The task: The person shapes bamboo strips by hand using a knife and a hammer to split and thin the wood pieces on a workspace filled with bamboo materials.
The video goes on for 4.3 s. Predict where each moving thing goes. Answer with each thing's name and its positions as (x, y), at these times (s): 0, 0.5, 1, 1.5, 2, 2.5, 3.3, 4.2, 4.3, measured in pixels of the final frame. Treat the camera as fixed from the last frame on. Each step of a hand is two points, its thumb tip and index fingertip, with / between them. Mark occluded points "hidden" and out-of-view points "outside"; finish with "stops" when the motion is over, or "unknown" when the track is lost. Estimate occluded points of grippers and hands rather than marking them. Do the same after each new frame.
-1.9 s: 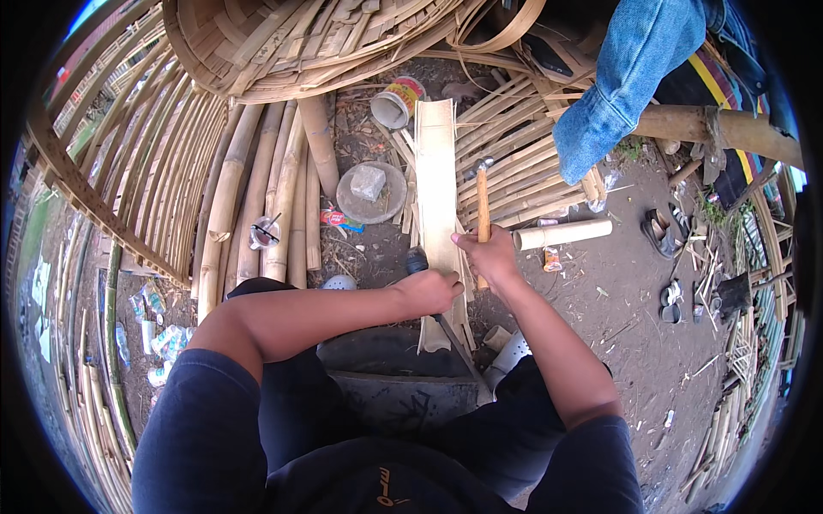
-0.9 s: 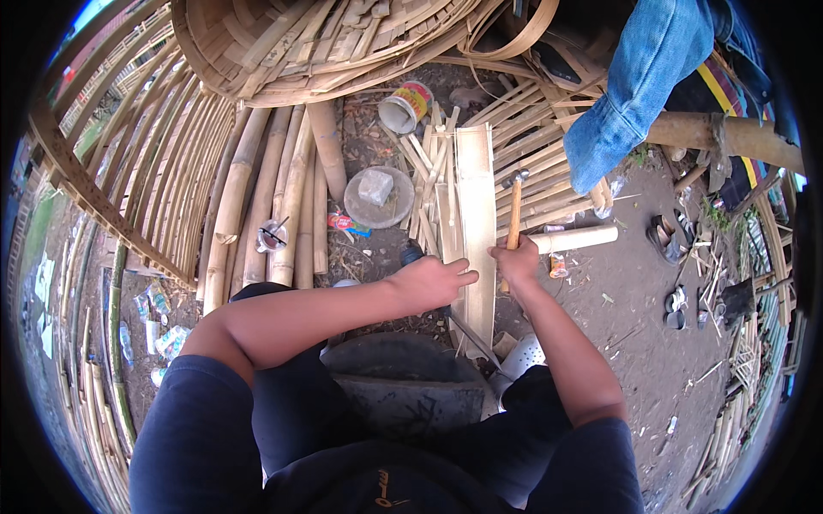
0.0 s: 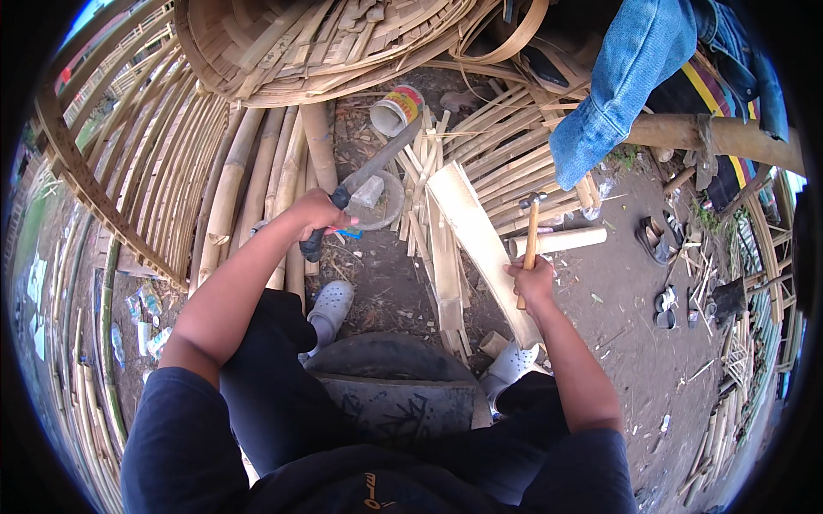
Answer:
wooden-handled hammer: (531, 240) (509, 243) (495, 249) (505, 253) (512, 252) (499, 241) (445, 250) (440, 233) (440, 232)
long black-handled knife: (359, 177) (372, 167) (383, 173) (395, 170) (423, 173) (420, 163) (438, 185) stops
wide split bamboo piece: (484, 247) (464, 257) (443, 271) (433, 270) (385, 250) (381, 242) (397, 260) (399, 246) (399, 245)
left hand: (356, 223)/(343, 221) (390, 206)/(374, 212) (389, 227)/(380, 222) (402, 232)/(395, 223) (385, 223)/(379, 214) (380, 204)/(377, 194) (399, 235)/(394, 226) (389, 229)/(387, 219) (389, 229)/(386, 219)
right hand: (507, 268)/(520, 262) (490, 281)/(502, 272) (481, 291)/(491, 280) (488, 284)/(497, 276) (494, 276)/(505, 273) (477, 261)/(487, 263) (429, 235)/(427, 244) (420, 233)/(418, 234) (420, 233)/(416, 234)

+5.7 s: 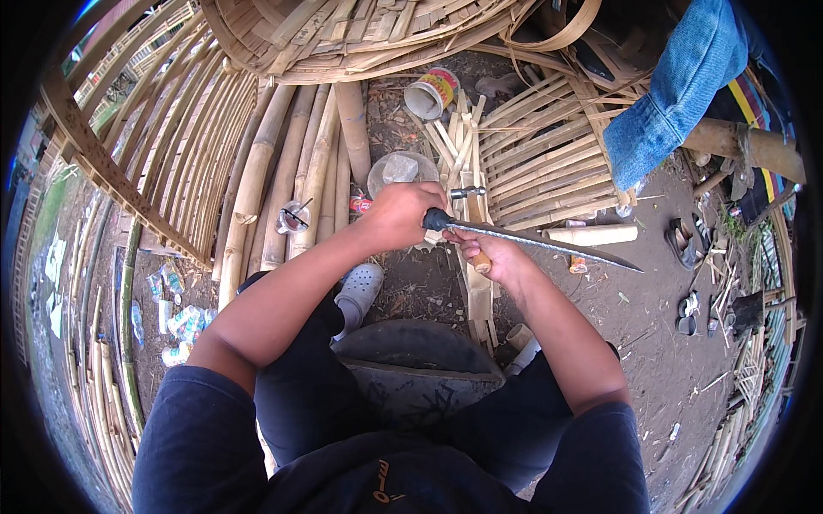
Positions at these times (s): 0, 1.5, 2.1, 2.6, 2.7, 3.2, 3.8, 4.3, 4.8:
wooden-handled hammer: (473, 221) (469, 224) (474, 230) (473, 229) (473, 229) (474, 230) (515, 205) (503, 207) (519, 199)
long black-handled knife: (495, 233) (434, 185) (430, 234) (430, 239) (429, 239) (435, 238) (416, 221) (415, 225) (421, 221)
wide split bamboo piece: (435, 238) (430, 228) (433, 223) (433, 222) (432, 222) (435, 222) (426, 222) stops
left hand: (418, 223)/(434, 214) (417, 255)/(410, 247) (424, 273)/(416, 295) (413, 275)/(417, 297) (413, 276)/(418, 298) (419, 271)/(419, 301) (408, 282)/(384, 299) (390, 287)/(367, 297) (391, 288)/(368, 300)
right hand: (457, 227)/(450, 230) (441, 210)/(441, 223) (453, 208)/(450, 226) (454, 206)/(449, 226) (453, 208)/(448, 228) (454, 208)/(450, 228) (507, 224)/(509, 233) (512, 235)/(523, 250) (519, 235)/(531, 245)

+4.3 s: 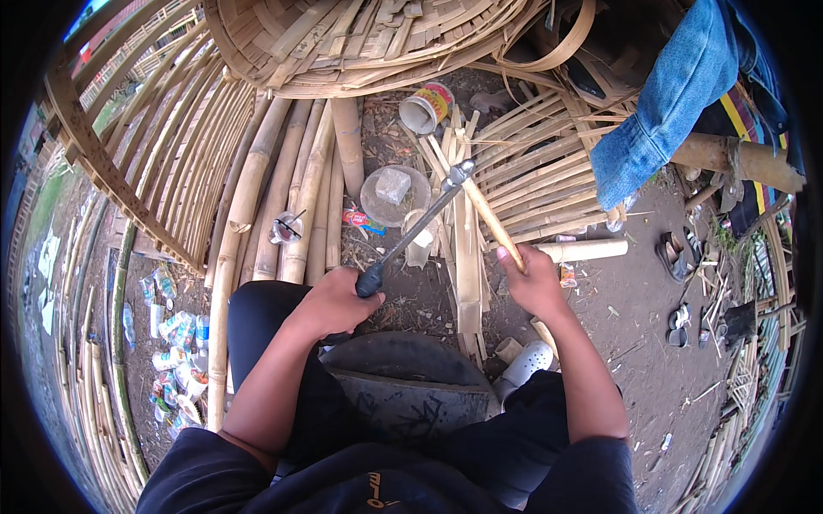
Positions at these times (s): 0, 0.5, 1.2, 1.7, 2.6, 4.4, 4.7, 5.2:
wooden-handled hammer: (492, 222) (509, 215) (500, 238) (499, 245) (607, 250) (519, 246) (510, 236) (512, 236)
long black-handled knife: (406, 239) (412, 236) (417, 255) (431, 277) (429, 253) (416, 225) (419, 237) (427, 236)
wide split bamboo piece: (418, 236) (419, 237) (432, 241) (443, 257) (434, 244) (430, 227) (430, 237) (433, 236)
left hand: (380, 299)/(358, 308) (382, 300)/(359, 311) (391, 303)/(374, 301) (395, 314)/(384, 305) (392, 303)/(379, 294) (371, 271)/(364, 264) (367, 279)/(363, 273) (370, 281)/(365, 275)
right hand: (501, 250)/(512, 265) (508, 250)/(519, 260) (510, 262)/(524, 270) (510, 272)/(522, 284) (550, 258)/(554, 271) (522, 281)/(525, 292) (519, 274)/(521, 283) (530, 260)/(528, 280)

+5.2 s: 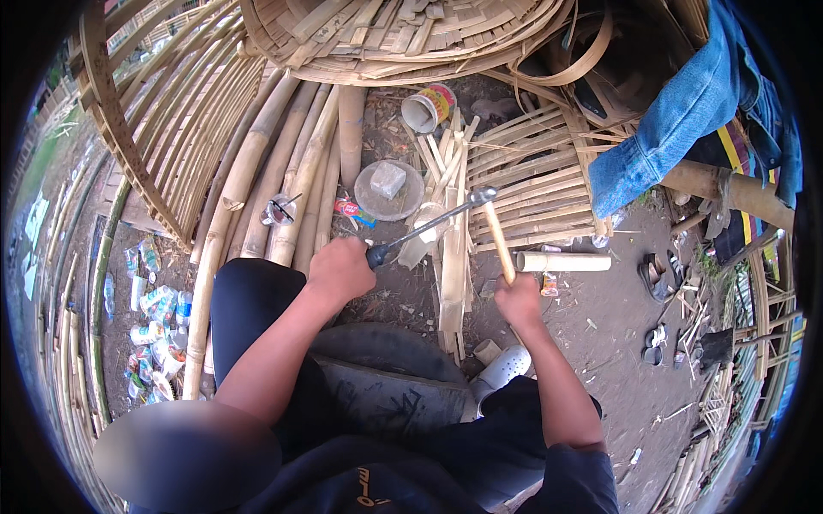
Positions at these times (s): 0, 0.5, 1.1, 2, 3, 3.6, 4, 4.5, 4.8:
wooden-handled hammer: (499, 239) (485, 237) (500, 230) (505, 246) (471, 245) (481, 225) (476, 243) (478, 236) (590, 166)
long black-handled knife: (418, 231) (406, 232) (407, 233) (396, 224) (401, 240) (402, 223) (407, 241) (402, 232) (392, 232)
wide split bamboo piece: (423, 231) (415, 232) (410, 236) (398, 228) (407, 242) (407, 225) (418, 238) (411, 231) (401, 230)
left hand: (359, 270)/(354, 264) (353, 270)/(347, 263) (347, 273)/(342, 267) (353, 267)/(342, 257) (362, 233)/(353, 251) (358, 228)/(354, 247) (369, 240)/(363, 256) (357, 238)/(355, 250) (348, 239)/(344, 252)
right hand: (514, 263)/(511, 282) (490, 261)/(500, 282) (498, 252)/(503, 280) (500, 263)/(494, 290) (470, 268)/(479, 287) (482, 252)/(494, 278) (476, 263)/(481, 282) (478, 256)/(483, 280) (555, 212)/(533, 235)

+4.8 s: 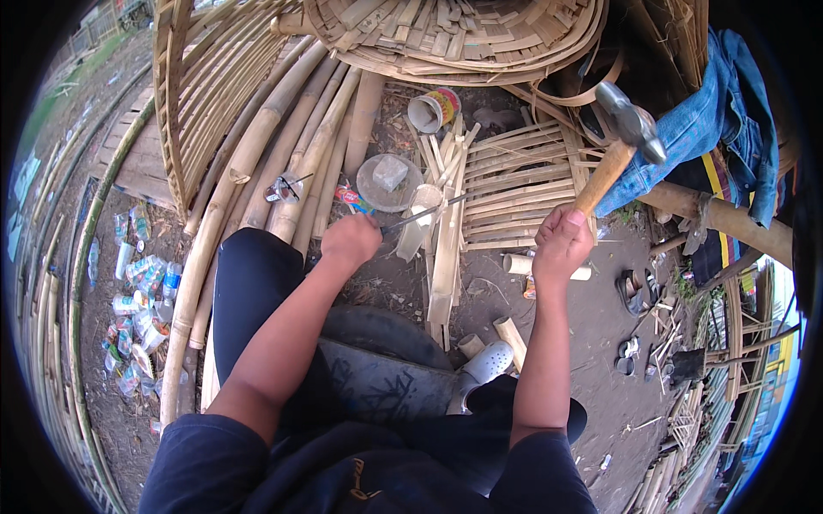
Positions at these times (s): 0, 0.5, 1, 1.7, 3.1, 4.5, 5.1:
wooden-handled hammer: (602, 180) (489, 230) (590, 234) (522, 213) (487, 234) (602, 197) (520, 209)
long black-handled knife: (411, 218) (415, 220) (414, 225) (419, 232) (419, 241) stops
left hand: (370, 219)/(362, 232) (374, 223)/(368, 237) (376, 224)/(367, 236) (383, 229)/(374, 243) (384, 250)/(374, 261) (382, 245)/(374, 257) (373, 253)/(366, 250)
right hand: (569, 213)/(546, 233) (487, 248)/(486, 275) (546, 232)/(526, 247) (515, 240)/(506, 266) (486, 256)/(483, 276) (580, 212)/(553, 227) (517, 233)/(519, 254)

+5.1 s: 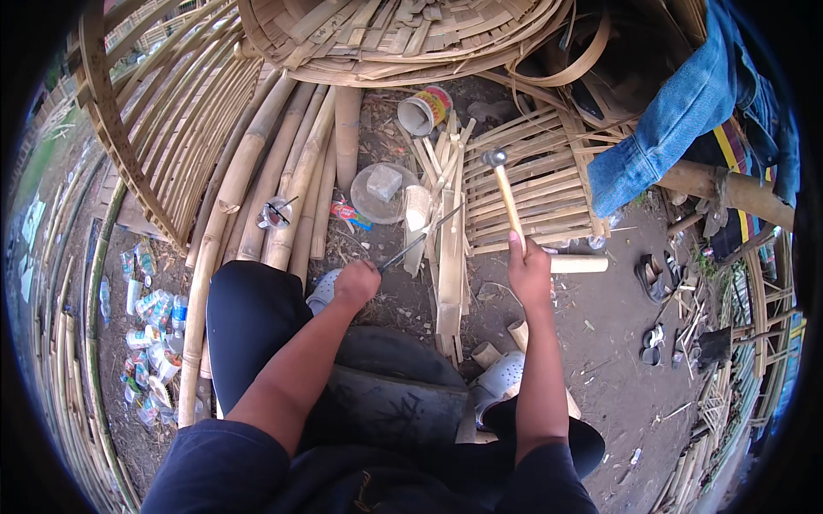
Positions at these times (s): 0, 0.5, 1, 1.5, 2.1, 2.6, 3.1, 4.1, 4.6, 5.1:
wooden-handled hammer: (512, 208) (450, 297) (548, 220) (510, 201) (489, 224) (458, 265) (455, 269) (497, 207) (479, 226) (464, 237)
long black-handled knife: (408, 248) (396, 247) (407, 251) (403, 252) (399, 253) (408, 267) (402, 265) stops
wide split bamboo piece: (417, 225) (400, 220) (413, 224) (410, 220) (400, 218) (424, 230) (405, 224) (406, 221) (401, 222) (390, 226)
left hand: (365, 270)/(359, 266) (355, 259)/(351, 271) (368, 263)/(363, 278) (366, 266)/(360, 275) (363, 268)/(356, 271) (373, 270)/(365, 281) (372, 282)/(363, 284) (370, 278)/(364, 288) (367, 288)/(359, 285) (365, 293)/(360, 287)
right hand: (510, 236)/(517, 257) (457, 298)/(469, 311) (523, 237)/(507, 251) (511, 218)/(509, 241) (493, 243)/(496, 261) (462, 275)/(469, 292) (458, 282)/(462, 298) (490, 229)/(485, 248) (478, 246)/(479, 264) (465, 255)/(467, 272)

